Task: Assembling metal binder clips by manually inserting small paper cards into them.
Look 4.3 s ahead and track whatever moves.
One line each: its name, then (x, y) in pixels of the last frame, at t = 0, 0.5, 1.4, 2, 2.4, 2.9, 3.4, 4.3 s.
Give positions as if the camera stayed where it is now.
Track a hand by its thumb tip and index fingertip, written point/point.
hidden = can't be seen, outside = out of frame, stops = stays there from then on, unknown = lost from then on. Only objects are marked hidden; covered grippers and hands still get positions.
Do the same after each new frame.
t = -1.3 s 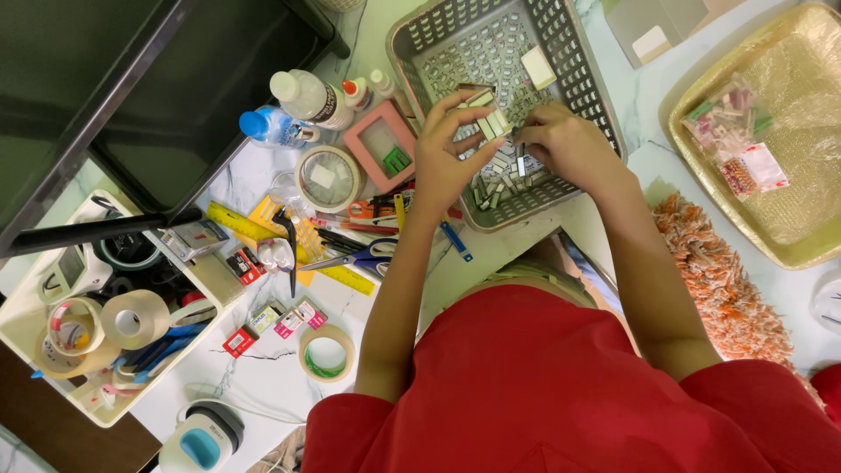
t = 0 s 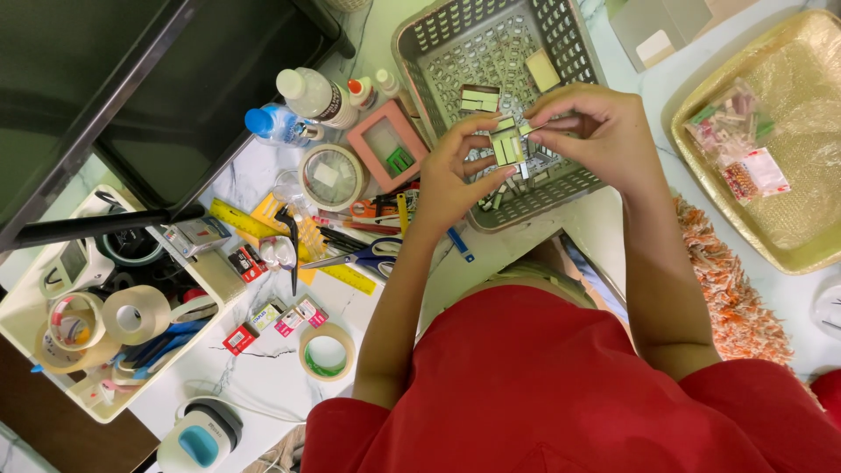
small silver metal strip: (526, 129) (512, 133) (511, 140) hidden hidden hidden hidden hidden
right hand: (536, 136)/(534, 120) (527, 141)/(522, 129) (523, 147)/(518, 136) (544, 131)/(533, 123) (542, 139)/(526, 127) (533, 140)/(528, 127) (530, 156)/(523, 141) (539, 159)/(533, 144)

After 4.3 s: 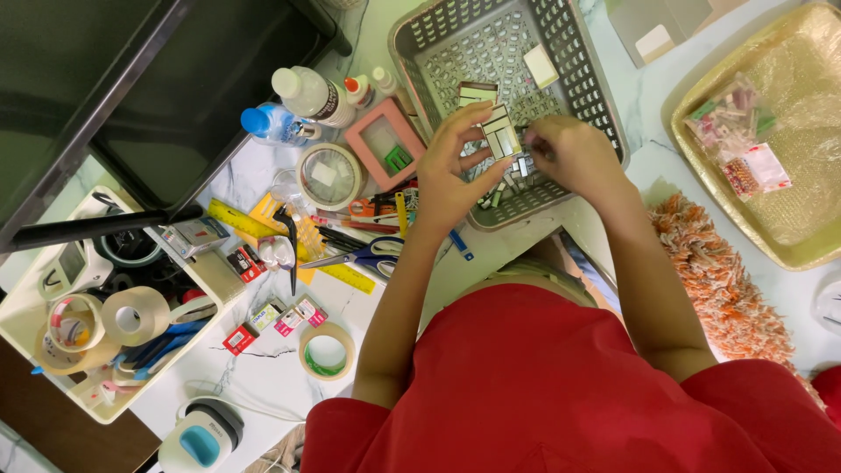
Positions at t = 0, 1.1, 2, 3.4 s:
small box of metal strips: (501, 134) (512, 147) (504, 137) (507, 143)
right hand: (538, 156)/(531, 141) (518, 128)/(520, 111) (545, 158)/(540, 141) (538, 111)/(531, 104)

